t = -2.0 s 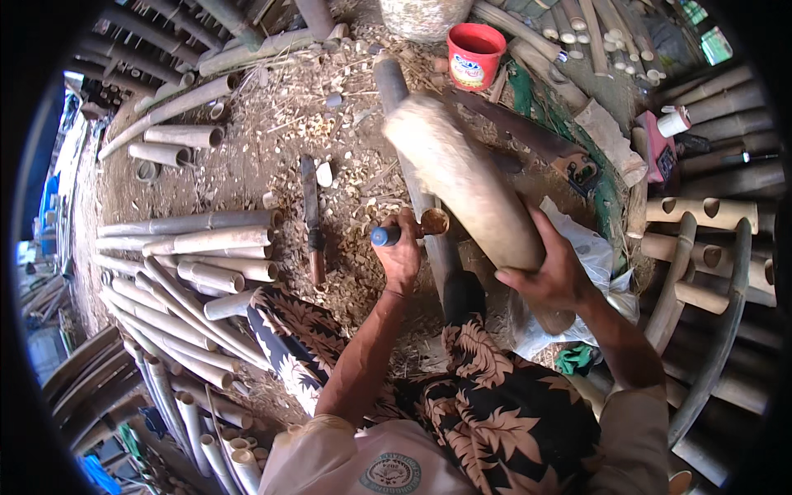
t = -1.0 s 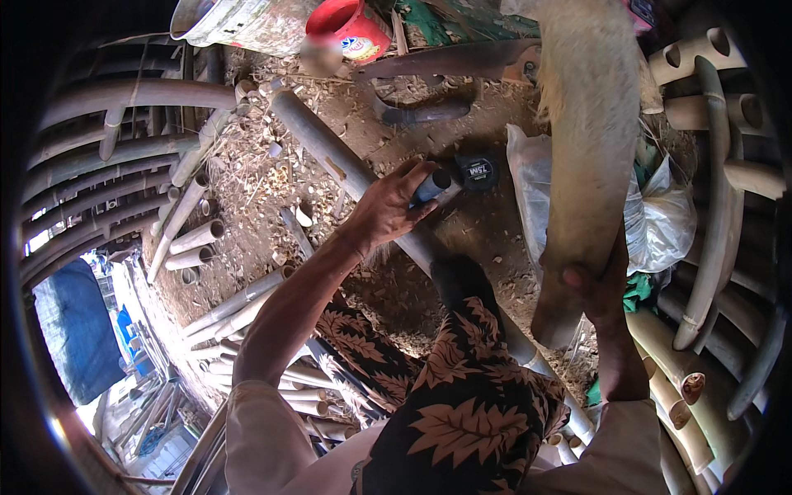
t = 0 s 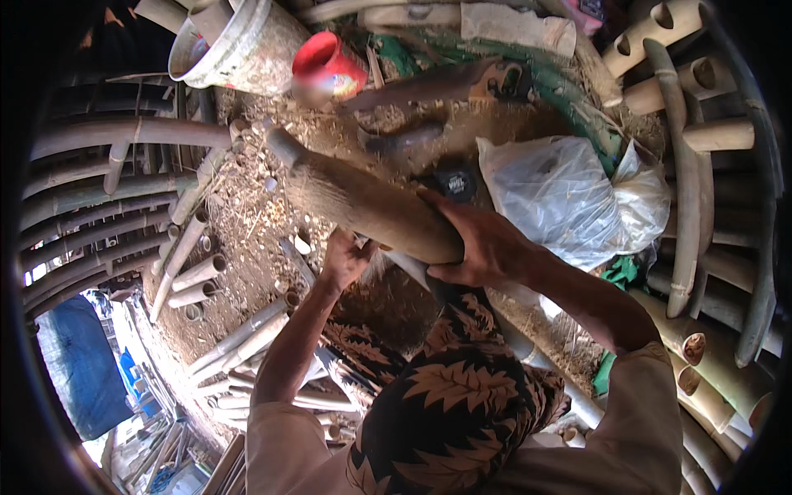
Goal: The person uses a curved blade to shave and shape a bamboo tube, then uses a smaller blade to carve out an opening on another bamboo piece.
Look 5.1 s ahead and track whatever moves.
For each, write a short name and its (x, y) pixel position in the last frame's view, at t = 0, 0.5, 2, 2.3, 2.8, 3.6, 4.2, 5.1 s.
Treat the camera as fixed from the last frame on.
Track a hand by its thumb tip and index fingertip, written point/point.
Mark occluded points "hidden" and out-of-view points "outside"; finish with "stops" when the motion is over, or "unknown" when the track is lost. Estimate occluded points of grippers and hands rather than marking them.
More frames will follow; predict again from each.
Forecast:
wooden club mallet: (390, 217) (405, 162) (420, 74) (366, 176) (313, 116) (458, 137) (394, 164) (267, 222)
blue-handled chisel: (363, 241) (387, 223) (359, 196) (357, 213) (356, 212) (384, 169) (377, 195) (360, 205)
left hand: (378, 241)/(380, 222) (405, 228)/(398, 206) (376, 194)/(362, 185) (373, 205)/(360, 193) (374, 213)/(366, 203) (409, 165)/(398, 171) (402, 178)/(394, 178) (358, 241)/(354, 227)
right hand: (438, 278)/(429, 190) (444, 245)/(453, 142) (401, 144)/(411, 48) (399, 203)/(377, 125) (365, 188)/(352, 74) (476, 196)/(492, 114) (426, 209)/(429, 123) (348, 262)/(293, 171)

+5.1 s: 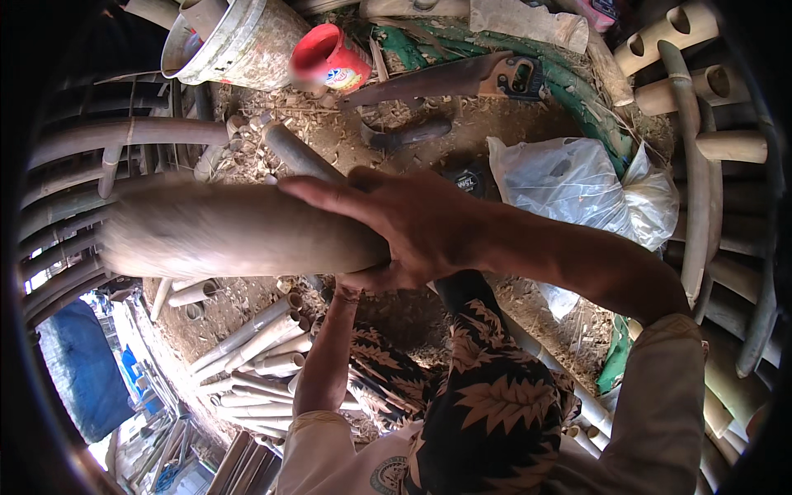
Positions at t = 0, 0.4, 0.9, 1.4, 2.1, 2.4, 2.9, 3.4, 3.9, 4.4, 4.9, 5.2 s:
wooden club mallet: (272, 231) (341, 159) (381, 138) (393, 179) (487, 257) stops
blue-handled chisel: (368, 208) (360, 213) (367, 193) (375, 238) (336, 248) (337, 265) stops
curved carving knife with dark handle: (403, 136) (403, 136) (403, 136) (403, 136) (403, 136) (403, 136) (403, 136) (403, 136) (424, 207) (410, 221) (419, 265) (421, 240)
left hand: (365, 243)/(360, 228) (399, 211)/(388, 191) (392, 186)/(386, 192) (400, 225)/(396, 221) (355, 259)/(345, 250) (438, 316)/(439, 311) (427, 314)/(425, 304) (443, 317)/(444, 312) (433, 241)/(469, 220) (425, 236)/(433, 229) (418, 260)/(430, 279) (423, 237)/(445, 225)
right hand: (361, 276)/(300, 182) (397, 234)/(387, 116) (423, 204)/(419, 108) (451, 236)/(433, 149) (552, 363)/(571, 332) (549, 374)/(568, 347) (541, 348)/(552, 323) (424, 156)/(406, 129) (452, 203)/(432, 189) (436, 229)/(434, 221) (444, 292)/(436, 271) (450, 243)/(441, 227)

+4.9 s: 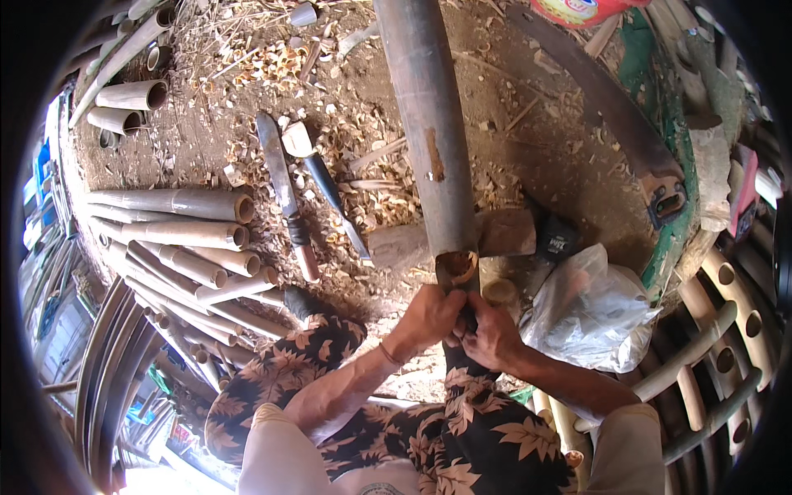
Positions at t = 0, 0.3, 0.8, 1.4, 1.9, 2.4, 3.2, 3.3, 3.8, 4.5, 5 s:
curved carving knife with dark handle: (462, 303) (497, 300) (459, 323) (480, 308) (480, 305) (479, 310) (485, 280) (473, 279) (496, 282) (494, 303) (400, 303)
left hand: (460, 291)/(462, 322) (491, 283)/(516, 279) (463, 298)/(475, 312) (476, 290)/(487, 313) (481, 286)/(502, 296) (476, 290)/(491, 310) (485, 264)/(505, 267) (472, 264)/(496, 263) (494, 264)/(503, 284) (490, 352)/(497, 313) (391, 331)/(378, 307)
right hand: (460, 333)/(463, 304) (519, 323)/(518, 290) (470, 350)/(470, 309) (484, 334)/(482, 314) (499, 331)/(501, 300) (494, 337)/(496, 307) (511, 297)/(504, 268) (505, 295)/(497, 270) (503, 306)/(505, 276) (488, 308)/(497, 302) (405, 285)/(400, 303)

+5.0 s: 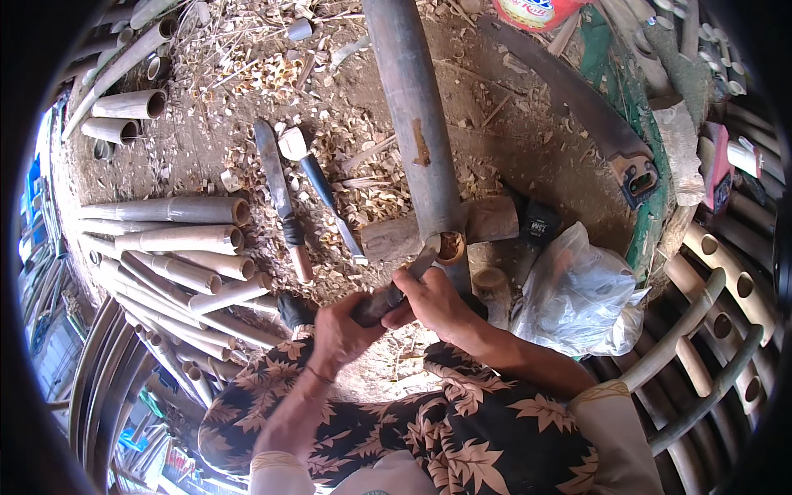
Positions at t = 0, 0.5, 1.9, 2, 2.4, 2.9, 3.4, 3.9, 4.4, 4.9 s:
curved carving knife with dark handle: (394, 291) (497, 232) (421, 309) (443, 311) (413, 298) (464, 298) (401, 268) (399, 279) (431, 265) (516, 117)
left hand: (386, 322)/(373, 300) (449, 227)/(435, 233) (392, 331)/(392, 316) (414, 340)/(412, 324) (374, 320)/(377, 308) (477, 338)/(452, 297) (366, 283)/(367, 274) (372, 298)/(366, 294) (404, 270)/(397, 270) (319, 296)/(309, 284)
right hand: (398, 272)/(394, 291) (478, 237)/(458, 234) (429, 293)/(423, 301) (437, 300)/(435, 310) (426, 290)/(412, 291) (456, 272)/(458, 292) (419, 254)/(401, 257) (403, 266)/(395, 272) (450, 248)/(430, 256) (512, 138)/(530, 107)

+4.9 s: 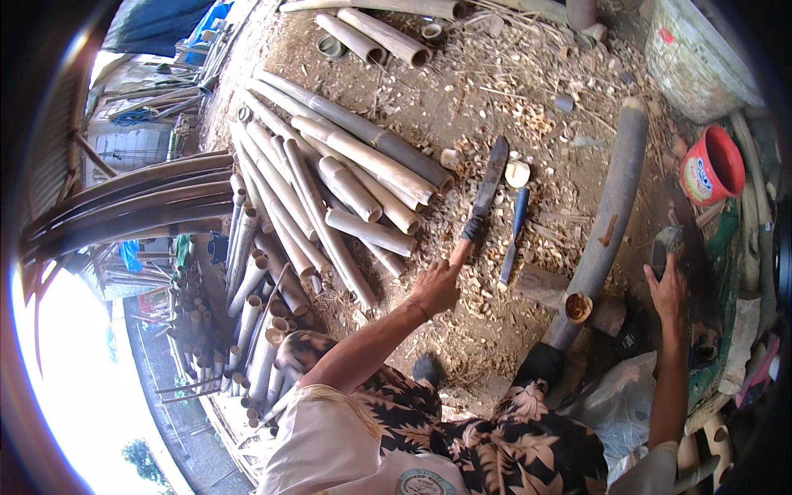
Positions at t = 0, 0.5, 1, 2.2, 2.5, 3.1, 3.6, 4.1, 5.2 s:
wooden club mallet: (573, 372) (573, 372) (573, 372) (573, 372) (573, 372) (573, 372) (573, 372) (669, 457) (624, 402)
curved carving knife with dark handle: (662, 254) (658, 288) stops
short bamboo tube: (350, 189) (354, 186) (337, 217) (600, 328) (607, 371) (565, 326) (619, 346) (604, 379) (578, 384)
left hand: (455, 286)/(453, 273) (384, 192)/(363, 199) (375, 235)/(377, 215) (581, 337)/(617, 299) (569, 356)/(606, 335) (613, 295)/(612, 249) (615, 354)/(647, 302) (598, 386)/(635, 348) (581, 400)/(609, 382)
right hand: (648, 270)/(668, 256) (610, 399)/(624, 388) (552, 403)/(569, 395) (551, 415)/(573, 400) (581, 424)/(650, 408) (535, 375)/(565, 347) (530, 398)/(551, 390) (556, 475)/(616, 460) (541, 444)/(583, 423)

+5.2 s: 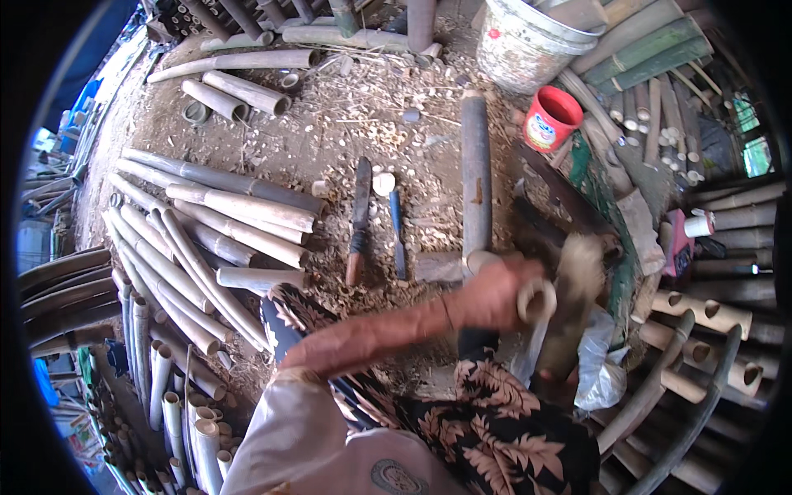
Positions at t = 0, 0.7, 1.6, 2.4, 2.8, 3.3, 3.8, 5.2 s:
wooden club mallet: (567, 316) (495, 338) (495, 338) (495, 338) hidden hidden hidden hidden
curved carving knife with dark handle: (536, 219) (536, 219) (521, 278) (479, 306) (507, 280) (476, 250) (511, 280) (457, 302)
short bamboo tube: (517, 287) (329, 308) (324, 313) stops
left hand: (529, 315)/(542, 285) (400, 288)/(398, 261) (523, 307)/(522, 307) (481, 301)/(478, 318) (507, 278)/(508, 293) (479, 252)/(495, 251) (502, 348)/(497, 308) (426, 318)/(425, 315)
right hand: (521, 385)/(544, 351) (544, 245)/(558, 219) (538, 307)/(533, 275) (476, 331)/(482, 300) (512, 301)/(513, 283) (502, 267)/(505, 262) (503, 280)/(499, 288) (465, 296)/(456, 308)

